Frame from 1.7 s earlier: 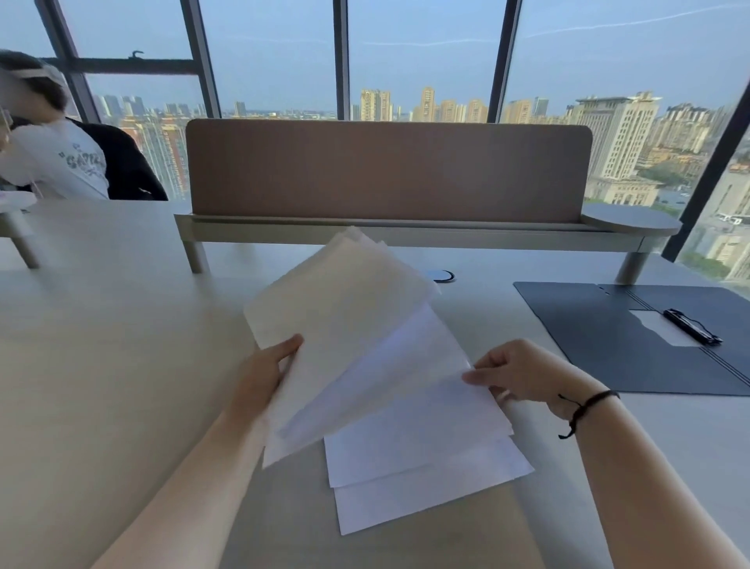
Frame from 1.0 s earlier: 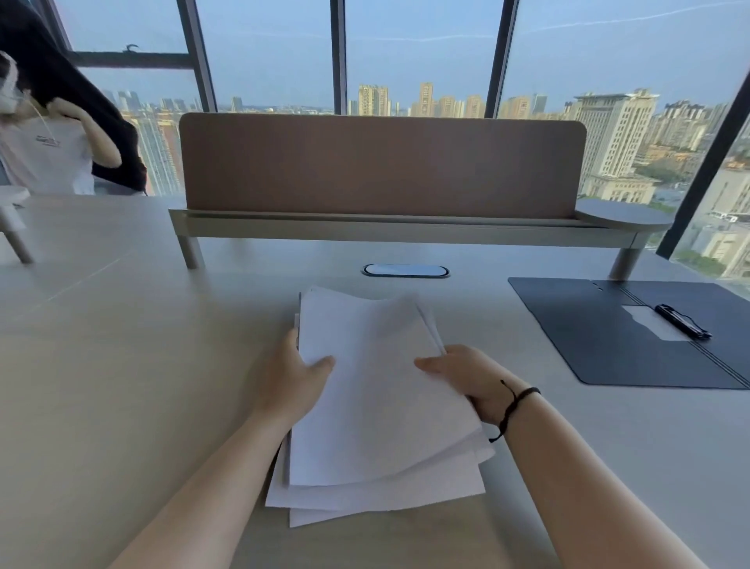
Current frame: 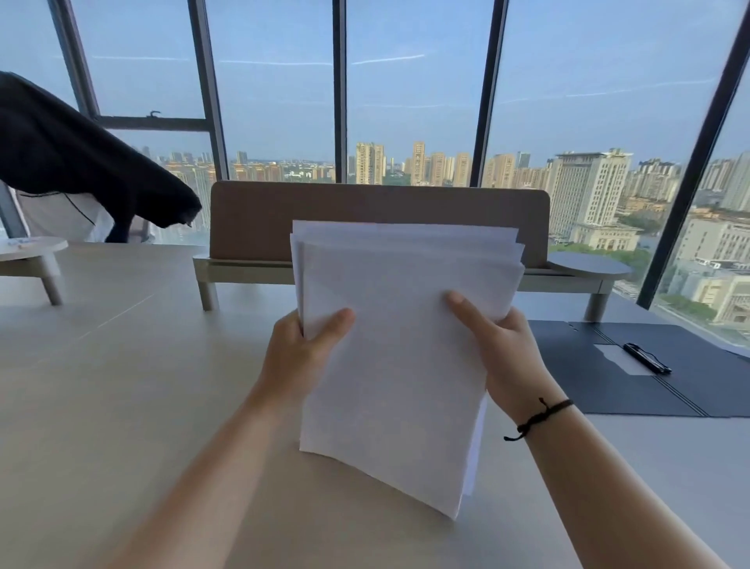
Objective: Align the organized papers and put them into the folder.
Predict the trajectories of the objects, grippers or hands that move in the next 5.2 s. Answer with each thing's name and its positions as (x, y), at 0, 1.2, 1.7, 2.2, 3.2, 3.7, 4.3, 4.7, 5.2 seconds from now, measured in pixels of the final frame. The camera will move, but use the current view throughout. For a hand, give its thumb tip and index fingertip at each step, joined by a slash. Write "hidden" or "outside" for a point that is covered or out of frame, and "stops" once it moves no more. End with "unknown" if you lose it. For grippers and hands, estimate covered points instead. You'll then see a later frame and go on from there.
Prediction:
stack of white papers: (398, 358) (402, 353) (401, 353) (399, 344) (393, 335) (388, 331) (404, 340) (394, 329) (383, 325)
black clip folder: (633, 366) (633, 366) (633, 366) (633, 366) (633, 366) (633, 366) (633, 366) (624, 366) (541, 398)
left hand: (353, 309)/(355, 311) (357, 270)/(366, 226) (344, 262)/(357, 242) (346, 250)/(352, 235) (357, 400)/(358, 388) (347, 398)/(348, 386) (367, 384)/(369, 400) (361, 381)/(369, 382) (359, 377)/(364, 378)
right hand: (452, 294)/(442, 290) (456, 275)/(455, 235) (464, 266)/(458, 246) (454, 255)/(446, 226) (415, 402)/(409, 406) (412, 404)/(404, 403) (432, 385)/(429, 388) (526, 375)/(547, 386) (380, 408)/(398, 410)

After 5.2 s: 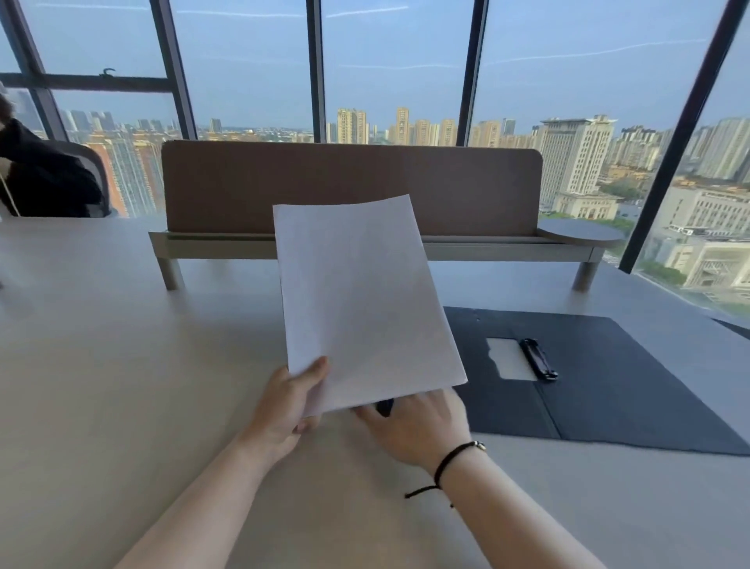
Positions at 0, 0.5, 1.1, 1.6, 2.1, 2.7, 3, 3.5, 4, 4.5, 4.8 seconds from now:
stack of white papers: (361, 303) (337, 308) (354, 332) (386, 373) (416, 394) (412, 400) (410, 402) (408, 396) (393, 409) (386, 418) (384, 421)
black clip folder: (533, 378) (304, 462) (280, 440) stops
left hand: (335, 361)/(340, 362) (300, 371)/(315, 374) (308, 380)/(323, 386) (330, 403)/(350, 400) (325, 390)/(304, 388) (312, 393)/(307, 373) (321, 397)/(300, 385) (302, 387)/(304, 376) (296, 388)/(301, 373) (316, 390)/(304, 378) (317, 391)/(304, 376)
right hand: (358, 395)/(378, 394) (375, 432)/(402, 387) (403, 391)/(390, 396) (435, 373)/(419, 370) (461, 381)/(447, 386) (457, 385)/(442, 387) (456, 385)/(442, 388) (456, 384)/(442, 390) (437, 386)/(423, 386) (430, 393)/(420, 396) (422, 394)/(417, 398)

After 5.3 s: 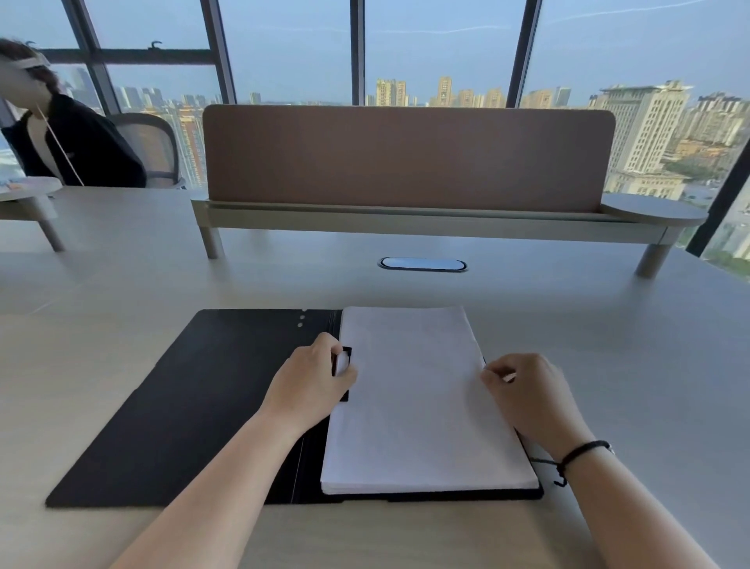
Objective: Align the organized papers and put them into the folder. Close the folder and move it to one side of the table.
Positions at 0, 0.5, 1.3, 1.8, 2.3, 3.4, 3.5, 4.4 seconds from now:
black clip folder: (314, 406) (314, 406) (299, 406) (290, 421) (427, 481) (485, 391) (521, 388) outside
left hand: (353, 360)/(338, 355) (350, 349)/(337, 356) (213, 384)/(165, 381) (236, 323)/(186, 299) (530, 383)/(469, 353) (431, 360)/(404, 329) (453, 364)/(429, 337) (688, 346)/(668, 322)
right hand: (488, 374)/(484, 381) (445, 395)/(458, 380) (408, 430)/(413, 399) (409, 428)/(411, 394) (467, 435)/(459, 425) (430, 433)/(441, 386) (459, 421)/(472, 381) (700, 344)/(710, 332)

